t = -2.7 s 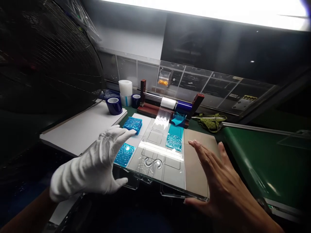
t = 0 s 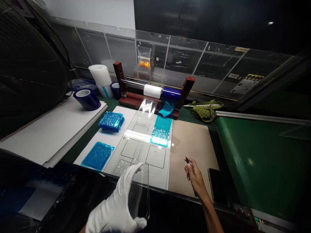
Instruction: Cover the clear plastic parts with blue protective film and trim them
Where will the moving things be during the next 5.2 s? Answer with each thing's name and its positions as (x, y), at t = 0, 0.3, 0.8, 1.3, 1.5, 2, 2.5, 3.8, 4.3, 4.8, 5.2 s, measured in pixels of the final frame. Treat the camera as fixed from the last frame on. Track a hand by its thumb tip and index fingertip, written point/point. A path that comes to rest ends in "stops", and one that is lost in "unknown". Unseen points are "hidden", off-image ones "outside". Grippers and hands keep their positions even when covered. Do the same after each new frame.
clear plastic panel: (139, 193) (128, 224) outside outside (117, 226) (117, 205) (126, 199) (131, 152) stops
clear plastic panel: (168, 141) (168, 141) (168, 141) (168, 141) (168, 141) (168, 141) (168, 141) (168, 141) (166, 137) (151, 149) (137, 196)
S-shaped clear plastic sprue: hidden hidden hidden hidden hidden hidden hidden hidden (164, 133) (170, 147) (150, 197)
slim cream craft knife: (190, 167) outside outside outside outside (186, 175) (190, 171) stops
left hand: (141, 218)/(137, 166) outside/(129, 190) outside outside/(114, 227) outside/(115, 212) (96, 199)/(133, 201) (103, 182)/(138, 196) (75, 192)/(107, 193) (87, 186)/(110, 186) (105, 210)/(119, 170) (134, 227)/(126, 167)
right hand: (187, 164)/(183, 161) outside outside outside outside (186, 176)/(180, 171) outside/(123, 175) (127, 148)/(136, 130) (159, 134)/(165, 132) (174, 148)/(174, 146) (162, 194)/(155, 188)

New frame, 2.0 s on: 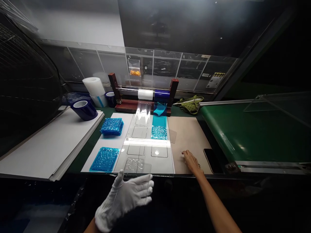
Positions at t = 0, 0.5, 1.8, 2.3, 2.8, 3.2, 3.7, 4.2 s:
clear plastic panel: (137, 188) (144, 182) (136, 150) stops
clear plastic panel: (166, 134) (166, 134) (166, 134) (165, 131) (156, 137) (155, 168) (145, 174) (145, 169)
S-shaped clear plastic sprue: hidden hidden hidden (163, 127) (171, 131) (166, 160) (155, 166) (154, 162)
left hand: (126, 171)/(151, 176) (125, 164)/(155, 170) (94, 189)/(123, 186) (106, 181)/(126, 179) (133, 179)/(134, 157) (158, 185)/(143, 147) (146, 189)/(140, 152) (143, 185)/(141, 152)
right hand: (187, 157)/(182, 155) (140, 198)/(141, 154) (135, 143)/(140, 126) (159, 128)/(163, 126) (175, 129)/(174, 130) (174, 154)/(168, 154) (154, 159)/(151, 164) (153, 159)/(154, 165)

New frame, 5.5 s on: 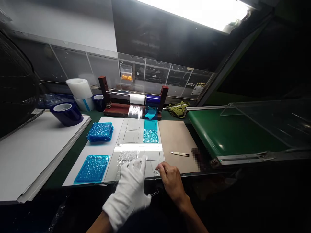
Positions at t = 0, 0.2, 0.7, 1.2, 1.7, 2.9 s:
clear plastic panel: (147, 178) (155, 188) (155, 181) (152, 178) (149, 176) (139, 204)
S-shaped clear plastic sprue: (158, 171) (166, 180) (203, 192) hidden hidden hidden
slim cream craft knife: (180, 154) (180, 154) (180, 154) (180, 154) (180, 153) (155, 189)
left hand: (147, 191)/(145, 157) (153, 201)/(155, 163) (170, 184)/(164, 163) unknown
right hand: (159, 164)/(156, 172) (166, 169)/(164, 180) (209, 194)/(207, 193) (262, 184)/(271, 194) (181, 156)/(181, 155) outside/(145, 195)

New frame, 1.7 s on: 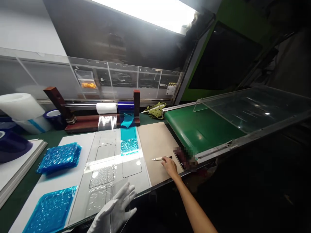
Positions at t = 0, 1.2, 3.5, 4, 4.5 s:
clear plastic panel: (119, 207) outside hidden (105, 208) (103, 193)
slim cream craft knife: (162, 159) (122, 231) (163, 163) stops
left hand: (113, 193)/(131, 182) outside/(100, 206) unknown
right hand: (162, 162)/(162, 161) outside (168, 190)/(169, 181) (106, 230)/(116, 188) (104, 206)/(114, 172)

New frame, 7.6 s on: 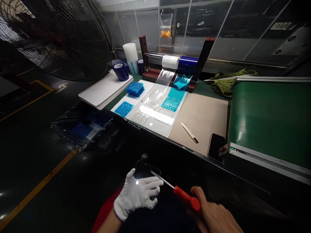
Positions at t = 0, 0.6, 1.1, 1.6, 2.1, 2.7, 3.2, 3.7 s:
clear plastic panel: (147, 181) (145, 188) (160, 217) outside (175, 219) (175, 231) outside outside
red air blow gun: (187, 197) (193, 213) (246, 211) hidden hidden hidden hidden hidden
left hand: (136, 168)/(160, 179) (132, 176)/(159, 187) (143, 193)/(183, 204) (153, 216)/outside (149, 203)/(200, 214) (160, 200)/(162, 189) (162, 195)/(149, 215) (167, 206)/(148, 218)
right hand: (192, 209)/(188, 196) (200, 226)/(194, 212) (249, 198)/(242, 194) (223, 174)/(221, 176) (206, 230)/(205, 189) outside/(201, 209) outside/(193, 219) outside/(195, 223)

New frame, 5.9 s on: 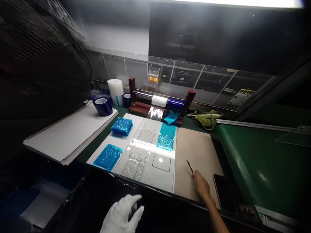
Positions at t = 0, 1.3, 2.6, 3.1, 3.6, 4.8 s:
slim cream craft knife: (192, 171) (184, 139) (164, 186) (132, 158) (134, 159) (180, 171)
blue protective film strip: (167, 137) (168, 136) hidden (160, 154) stops
right hand: (194, 173)/(192, 177) (179, 146)/(177, 152) (170, 192)/(168, 197) (137, 158)/(138, 162) (142, 159)/(143, 163) (183, 177)/(184, 177)

